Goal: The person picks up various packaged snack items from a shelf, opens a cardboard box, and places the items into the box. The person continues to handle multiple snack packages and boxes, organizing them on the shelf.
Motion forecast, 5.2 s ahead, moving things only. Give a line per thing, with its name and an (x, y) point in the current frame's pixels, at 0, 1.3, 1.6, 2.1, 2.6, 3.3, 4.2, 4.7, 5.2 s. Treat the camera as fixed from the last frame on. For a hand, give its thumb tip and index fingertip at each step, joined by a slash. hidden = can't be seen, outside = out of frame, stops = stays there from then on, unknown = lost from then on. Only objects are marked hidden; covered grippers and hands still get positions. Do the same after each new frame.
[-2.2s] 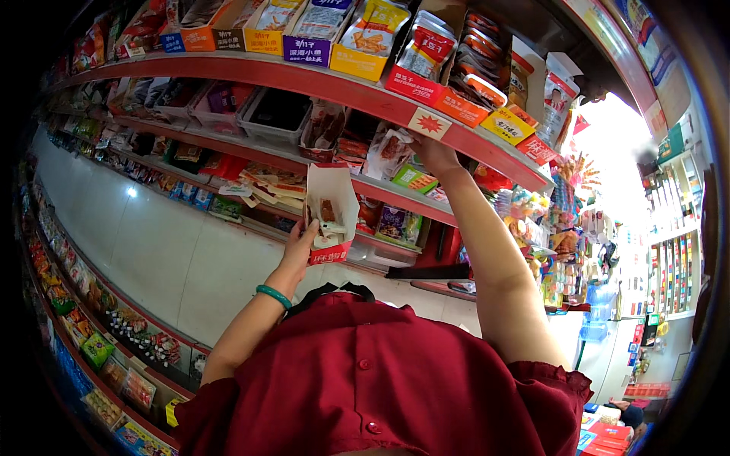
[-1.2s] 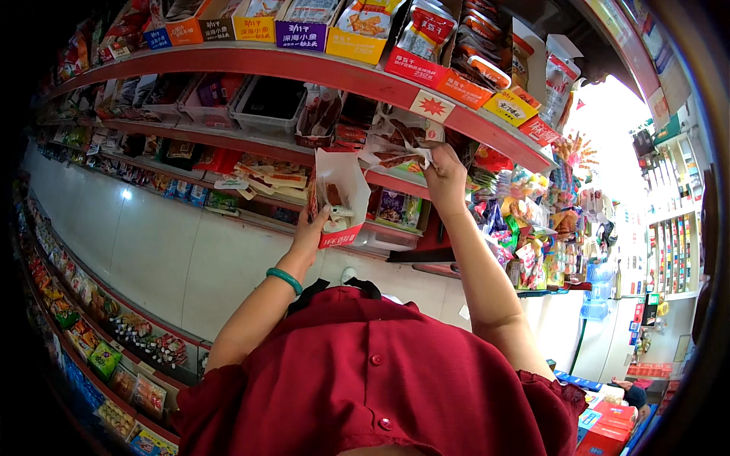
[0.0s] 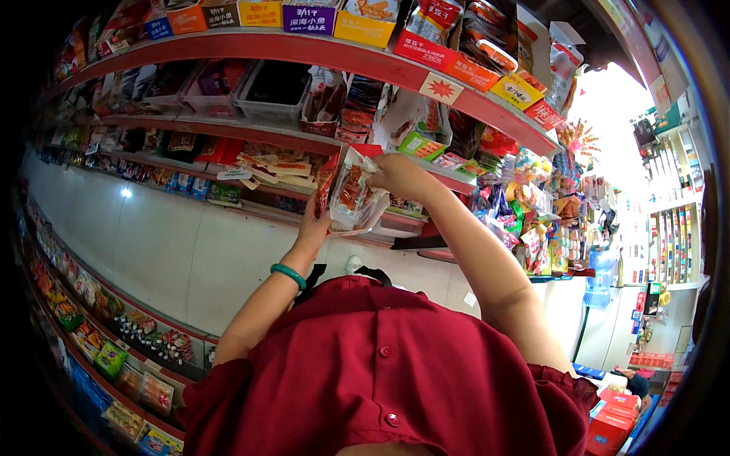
red and white snack display box: (346, 192) (352, 203) (351, 203) (340, 190) (336, 193) (326, 189) (322, 197) stops
bunch of clear snack packets: (357, 192) (360, 199) (367, 183) (345, 180) (337, 192) (325, 191) (317, 203) stops
handful of clear snack packets with green print: hidden hidden hidden hidden hidden hidden hidden (401, 124) (410, 111)
left hand: (331, 209)/(319, 188) (339, 211)/(333, 201) (342, 215)/(331, 199) (322, 208)/(322, 200) (321, 207)/(322, 198) (306, 204)/(313, 197) (299, 217)/(298, 206) stops
right hand: (370, 184)/(374, 174) (375, 182)/(369, 162) (357, 216)/(354, 186) (338, 217)/(334, 198) (349, 234)/(344, 224) (389, 173)/(387, 165) (389, 78)/(395, 62) (393, 106)/(395, 84) (380, 118)/(392, 86)

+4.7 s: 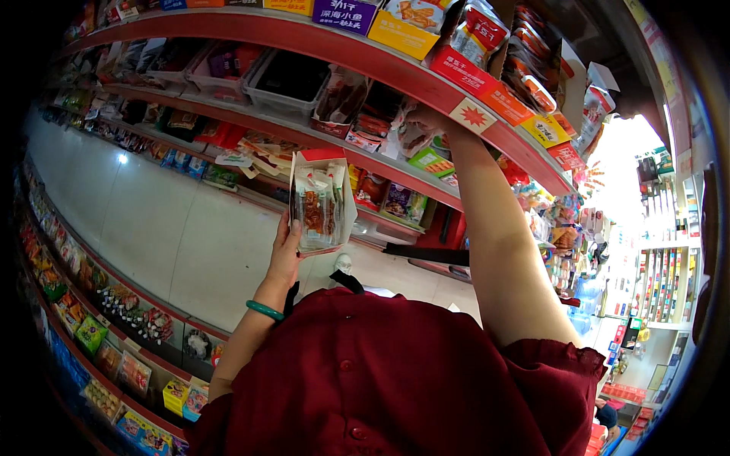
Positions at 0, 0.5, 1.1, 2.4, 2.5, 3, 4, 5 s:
red and white snack display box: (321, 202) (323, 205) (322, 208) (334, 205) (335, 205) (337, 220) stops
handful of clear snack packets with green print: (415, 135) (426, 122) (414, 137) (370, 222) (367, 224) (349, 238) (350, 229) (342, 226)
left hand: (295, 222)/(294, 209) (297, 225)/(295, 211) (298, 229)/(295, 215) (309, 216)/(308, 204) (309, 217)/(309, 204) (311, 226)/(312, 210) (310, 228)/(315, 216) (317, 232)/(312, 216)
right hand: (410, 115)/(415, 91) (394, 125)/(412, 93) (409, 91)/(420, 72) (397, 198)/(397, 187) (386, 205)/(386, 194) (364, 223)/(350, 200) (377, 214)/(374, 196) (361, 192)/(360, 185)

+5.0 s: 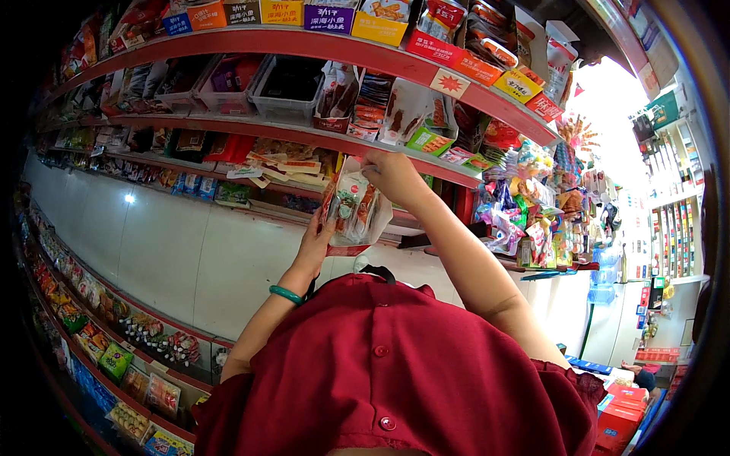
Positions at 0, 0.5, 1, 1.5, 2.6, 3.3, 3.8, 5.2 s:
red and white snack display box: (355, 205) (349, 205) (346, 206) (339, 205) (340, 199) (340, 199) (346, 204) (338, 194)
handful of clear snack packets with green print: (355, 205) (353, 203) (346, 205) (342, 205) (339, 199) (340, 200) (334, 197) (353, 202)
clear packet of brown snack: hidden hidden hidden hidden hidden (410, 141) (360, 206) (328, 204)
left hand: (333, 217)/(326, 207) (322, 217)/(322, 210) (320, 218)/(323, 211) (317, 219)/(318, 213) (318, 218)/(315, 210) (317, 216)/(315, 208) (323, 214)/(320, 206) (311, 210)/(318, 204)
right hand: (367, 171)/(366, 166) (367, 176)/(369, 168) (365, 187)/(363, 167) (355, 211)/(352, 187) (407, 126)/(406, 119) (418, 139)/(417, 130) (358, 187)/(356, 177) (416, 124)/(421, 116)

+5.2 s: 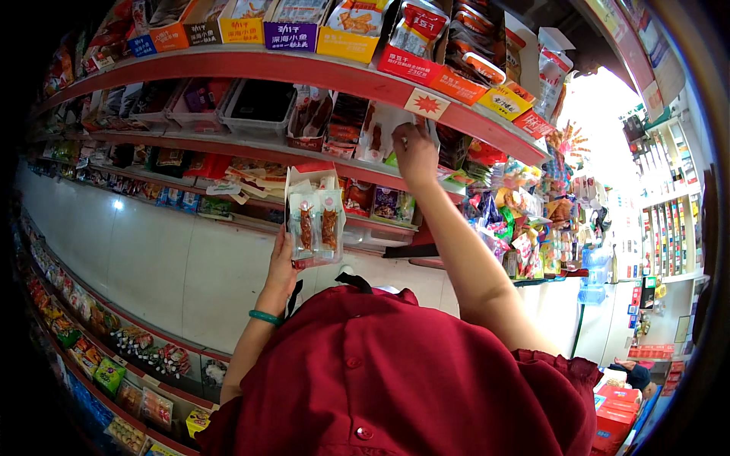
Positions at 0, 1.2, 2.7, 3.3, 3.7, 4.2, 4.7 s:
red and white snack display box: (314, 215) (297, 226) (300, 236) (297, 233) (330, 214) (368, 187) (372, 168)
white and green cardboard box: (382, 132) (382, 132) (387, 133) (398, 154) (437, 216) (461, 244) (465, 250)
handful of clear snack packets with green print: (330, 223) (313, 239) (313, 251) (310, 247) (342, 228) (381, 193) (385, 175)
clear packet of brown snack: (305, 226) (288, 244) (290, 252) (286, 247) (319, 222) (359, 188) (363, 171)
clear packet of brown snack: (375, 137) hidden (407, 177) (432, 170) (474, 233) (493, 264) (495, 268)
left hand: (286, 234)/(295, 225) (272, 250)/(277, 239) (272, 258)/(280, 247) (269, 254)/(281, 246) (300, 228)/(310, 219) (343, 192)/(349, 188) (348, 175)/(352, 176)
right hand: (394, 141)/(400, 132) (364, 124)/(369, 122) (401, 124)/(421, 114) (426, 152)/(436, 149) (471, 222)/(473, 216) (487, 254)/(491, 250) (490, 262)/(493, 259)

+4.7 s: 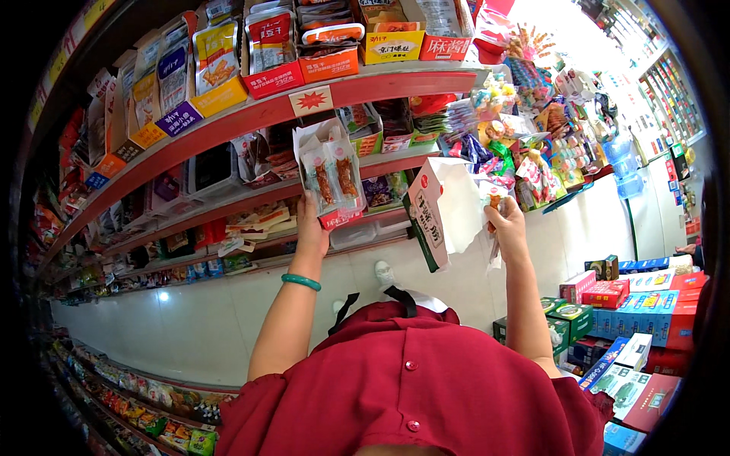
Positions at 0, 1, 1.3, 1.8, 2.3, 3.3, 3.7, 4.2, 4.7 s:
red and white snack display box: (330, 173) (321, 156) (324, 157) (322, 150) (321, 144) (321, 142) stops
white and green cardboard box: (445, 212) (439, 218) (439, 219) (439, 220) (440, 221) (436, 226) stops
handful of clear snack packets with green print: (344, 173) (331, 149) (334, 151) (331, 140) (330, 131) hidden hidden hidden hidden
clear packet of brown snack: (323, 180) (311, 152) (312, 154) (311, 143) (310, 137) hidden hidden hidden hidden
clear packet of brown snack: (494, 213) (487, 218) (488, 218) (487, 220) (487, 221) (484, 226) stops
left hand: (307, 192)/(317, 188) (293, 162)/(301, 162) (292, 186)/(313, 184) (299, 172)/(313, 167) (293, 157)/(305, 159) (311, 153)/(317, 155) (315, 143)/(310, 141) (306, 136)/(311, 139) (303, 156)/(311, 156)
right hand: (487, 209)/(490, 204) (480, 212)/(484, 207) (480, 214)/(484, 210) (480, 216)/(483, 210) (482, 218)/(484, 210) (478, 223)/(481, 216) stops

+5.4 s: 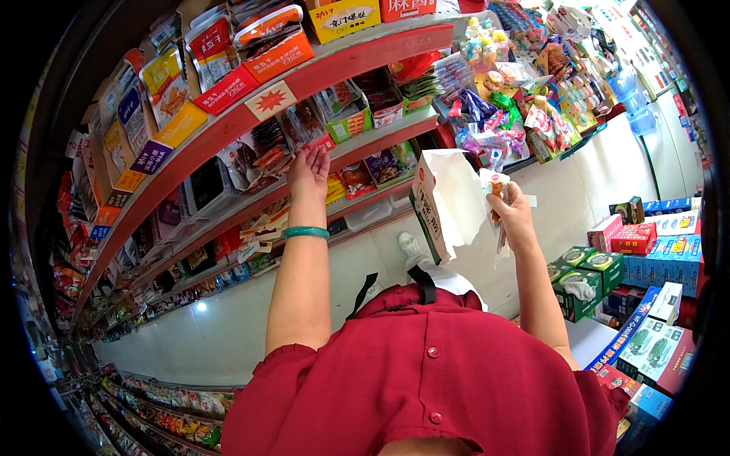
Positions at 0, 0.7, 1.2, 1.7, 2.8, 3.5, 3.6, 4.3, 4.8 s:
white and green cardboard box: (447, 204) (447, 206) (453, 207) (450, 204) (372, 236) (282, 274) (279, 274) (265, 304) (272, 323)
clear packet of brown snack: (496, 201) (496, 202) (501, 206) (498, 202) (417, 219) (355, 263) (355, 261) (367, 114) (341, 106)
left hand: (298, 149)/(309, 148) (314, 140)/(304, 110) (307, 131)/(306, 109) (298, 139)/(291, 113) (344, 257)/(333, 237) (266, 288)/(273, 268) (263, 288)/(272, 268) (251, 323)/(261, 305) (261, 340)/(269, 322)
right hand: (490, 195)/(493, 189) (489, 198)/(492, 192) (496, 203)/(498, 195) (492, 198)/(495, 191) (410, 222)/(415, 209) (348, 260)/(351, 254) (346, 260)/(349, 255) (315, 84)/(321, 73) (298, 81)/(295, 60)

